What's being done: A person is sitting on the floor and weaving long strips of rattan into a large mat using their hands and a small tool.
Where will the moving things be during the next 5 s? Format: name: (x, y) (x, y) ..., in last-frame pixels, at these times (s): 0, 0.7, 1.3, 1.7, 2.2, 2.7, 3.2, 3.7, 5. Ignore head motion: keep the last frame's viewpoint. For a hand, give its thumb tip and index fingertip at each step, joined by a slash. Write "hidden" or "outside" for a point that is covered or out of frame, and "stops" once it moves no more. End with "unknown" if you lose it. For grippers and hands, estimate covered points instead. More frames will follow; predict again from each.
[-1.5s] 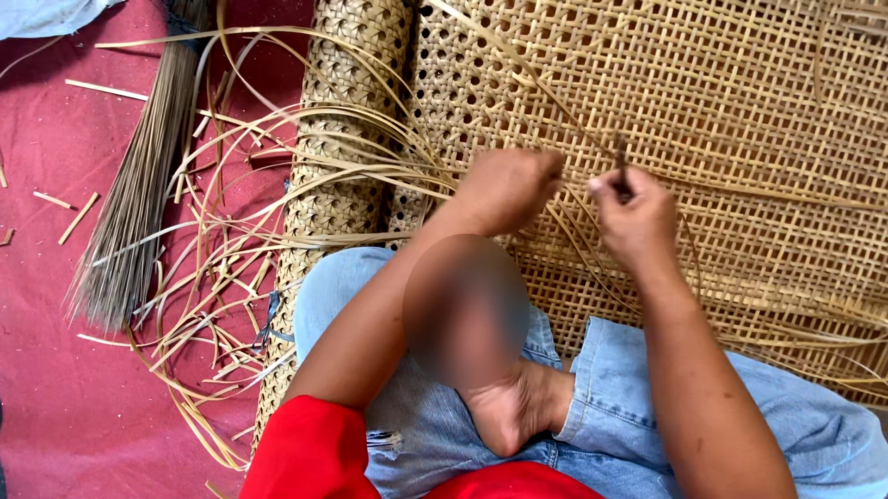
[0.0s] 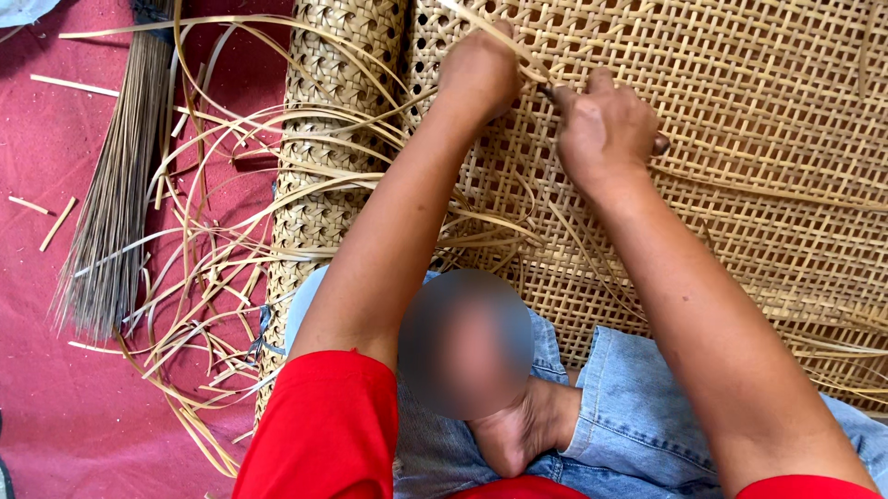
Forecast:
awl with red-brown handle: (558, 98) (555, 94) (581, 110) (576, 74) (583, 130) (627, 160) (648, 136) (571, 126) (586, 120)
pale rattan strip: (516, 50) (513, 51) (539, 42) (550, 78) (549, 89) (605, 132) (598, 132) (555, 88) (562, 120)
left hand: (499, 76)/(504, 68) (491, 82)/(493, 76) (526, 76)/(523, 77) (516, 74)/(519, 76) (545, 115)/(530, 120) (592, 119)/(611, 114) (596, 127)/(580, 124) (516, 93)/(518, 96) (542, 93)/(539, 86)
right hand: (552, 91)/(579, 111) (566, 103)/(542, 91) (575, 127)/(584, 136) (559, 84)/(557, 94) (591, 151)/(592, 133) (656, 93)/(610, 119) (598, 140)/(608, 129) (597, 154)/(568, 120) (573, 135)/(573, 148)

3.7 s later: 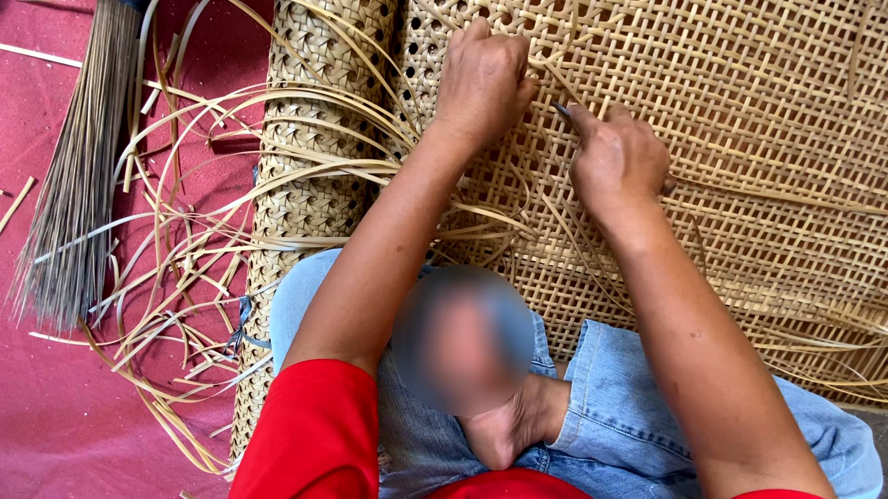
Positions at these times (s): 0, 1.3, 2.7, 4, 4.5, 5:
awl with red-brown handle: (569, 116) (585, 111) (574, 143) (690, 206) (671, 248) (672, 233)
pale rattan strip: (555, 76) (560, 110) (565, 92) (615, 191) (607, 198) (599, 187)
left hand: (514, 79)/(516, 82) (540, 80)/(537, 73) (539, 110)/(534, 120) (503, 64)/(499, 41) (471, 24)/(473, 18) (575, 14)/(554, 15)
right hand: (594, 146)/(566, 110) (571, 126)/(570, 139) (588, 159)/(577, 141) (685, 161)/(646, 187) (654, 262)/(653, 270) (642, 239)/(654, 213)

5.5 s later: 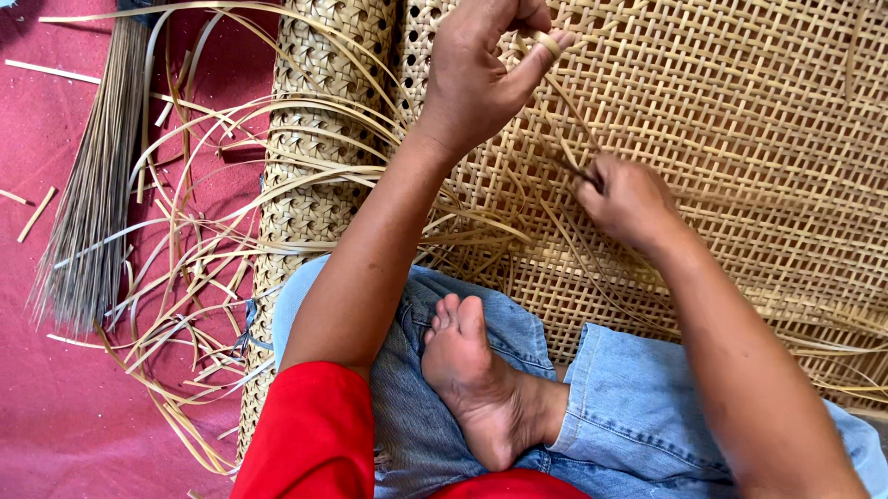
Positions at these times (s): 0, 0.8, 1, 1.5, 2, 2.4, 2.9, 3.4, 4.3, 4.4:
awl with red-brown handle: (587, 176) (647, 217) (592, 170) (610, 225) (821, 365) (671, 365) (657, 257) (615, 208) (607, 179) (616, 173)
pale rattan strip: (566, 146) (602, 192) (575, 165) (580, 196) (646, 299) (625, 332) (599, 252) (551, 130) stops
left hand: (569, 34)/(540, 35) (515, 87)/(516, 72) (508, 92)/(512, 74) (533, 163)/(547, 90) (505, 316)/(468, 282) (600, 390)/(585, 386) (577, 260)/(579, 257) (547, 172)/(538, 171) (568, 157)/(560, 149) (572, 159)/(567, 149)
right hand: (579, 190)/(587, 200) (619, 229)/(632, 215) (573, 182)/(586, 182) (594, 231)/(592, 241) (795, 378)/(799, 372) (635, 360)/(642, 359) (636, 270)/(628, 273) (613, 228)/(606, 205) (623, 209)/(616, 179) (604, 191)/(615, 175)

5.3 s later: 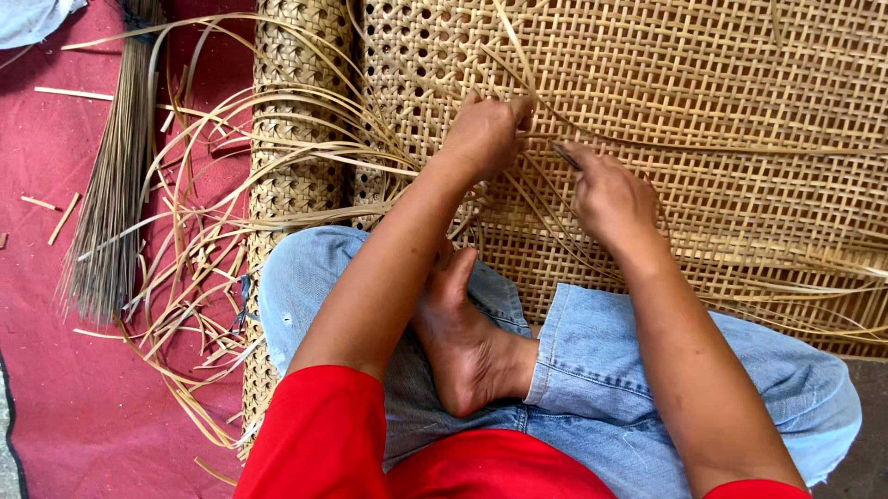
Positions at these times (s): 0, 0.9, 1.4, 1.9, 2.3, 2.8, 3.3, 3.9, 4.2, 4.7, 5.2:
awl with red-brown handle: (568, 157) (552, 153) (555, 154) (551, 151) (549, 137) (740, 266) (604, 195) (824, 306) (801, 293) (847, 297) (676, 240)
pale rattan strip: (524, 69) (530, 74) (533, 70) (530, 75) (530, 90) (618, 211) (564, 183) (660, 227) (654, 242) (623, 240) (619, 221)
left hand: (525, 148)/(524, 128) (514, 136)/(517, 134) (514, 134)/(516, 138) (510, 131)/(510, 136) (521, 134)/(521, 142) (487, 127)/(502, 109) (539, 58)/(529, 70) (518, 132)/(518, 135) (519, 157)/(520, 157) (544, 148)/(531, 168) (560, 120)/(543, 120)
right hand: (583, 175)/(569, 159) (575, 172)/(553, 153) (583, 171)/(561, 161) (574, 159)/(547, 153) (541, 170)/(554, 161) (727, 284)/(734, 273) (583, 207)/(598, 211) (799, 320)/(808, 318) (770, 310)/(795, 283) (810, 309)/(844, 284) (662, 253)/(688, 238)

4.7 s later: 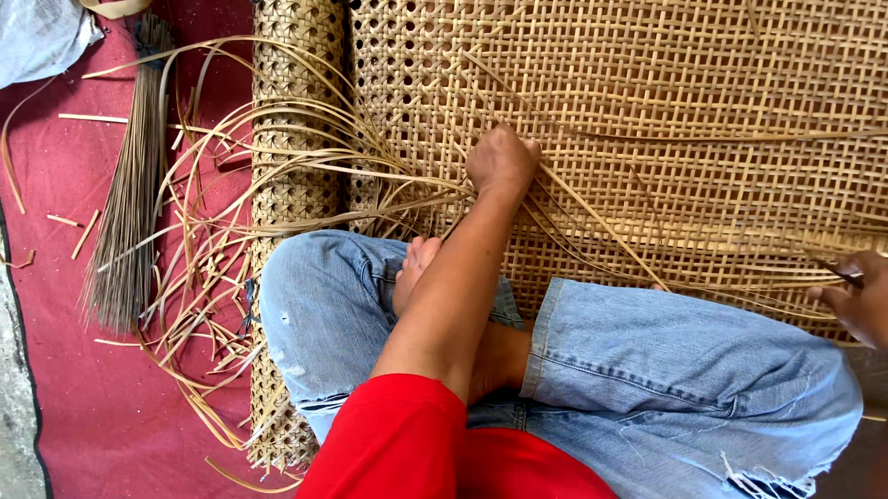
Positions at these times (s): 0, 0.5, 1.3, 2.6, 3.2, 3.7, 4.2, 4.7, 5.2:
awl with red-brown handle: (844, 276) (655, 221) (670, 235) (665, 255) (690, 207) (622, 162) (548, 107) (581, 232) (577, 203)
pale rattan strip: (604, 225) (591, 207) (546, 167) stops
long tan rattan strip: (659, 140) (659, 140) (659, 140) (659, 140) (659, 140) (659, 140) (654, 143) (709, 235) (622, 105)
left hand: (527, 141)/(515, 161) (540, 113)/(524, 114) (475, 155)/(453, 157) (290, 349)/(252, 331) (298, 354)/(257, 331) (311, 357)/(256, 329) (258, 326)/(250, 299) (500, 216)/(528, 165) outside
right hand: (806, 290)/(840, 263) (641, 234)/(668, 219) (650, 251)/(672, 233) (658, 277)/(656, 247) (663, 199)/(654, 189) (580, 169)/(585, 144) (542, 124)/(550, 110) (565, 244)/(568, 235) (867, 195)/(862, 193)

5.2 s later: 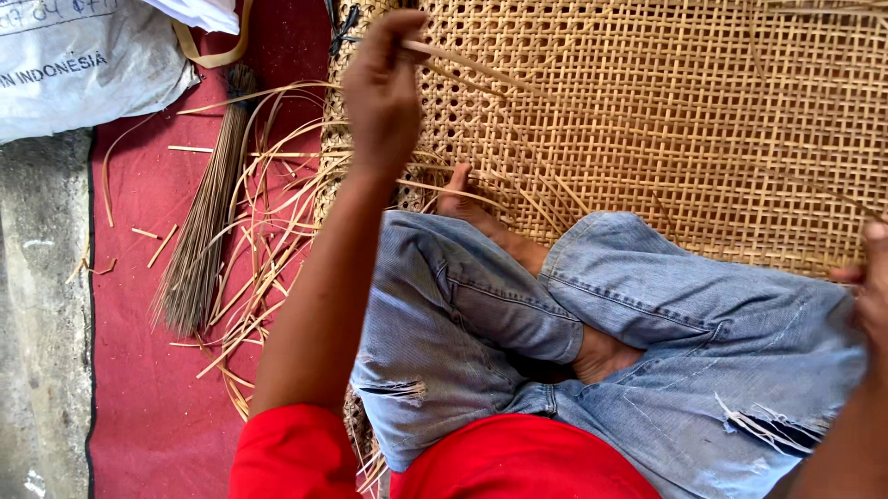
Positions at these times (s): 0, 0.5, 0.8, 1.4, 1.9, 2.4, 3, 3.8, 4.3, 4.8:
awl with red-brown handle: (600, 212) (595, 182) (632, 160) (560, 111) (530, 100) (521, 102) (525, 105) (549, 94) (557, 97) (532, 120)
long tan rattan strip: (638, 139) (638, 208) (556, 166) (548, 47) (584, 213) (579, 213) (578, 196) (612, 87) (588, 103) (564, 158)
left hand: (414, 38)/(426, 26) (544, 204)/(513, 107) (520, 174)/(509, 164) (529, 118)/(529, 119) (482, 99)/(477, 97) (480, 103)/(481, 102) (490, 97)/(490, 95) (495, 98)/(500, 97) (529, 111)/(529, 106) (504, 113)/(495, 112)
right hand: (860, 211)/(857, 211) (552, 189)/(558, 193) (590, 173)/(595, 170) (543, 135)/(557, 129) (539, 115)/(527, 104) (541, 113)/(527, 105) (551, 124)/(531, 104) (536, 106)/(541, 111) (554, 105)/(543, 110) (547, 136)/(529, 120)

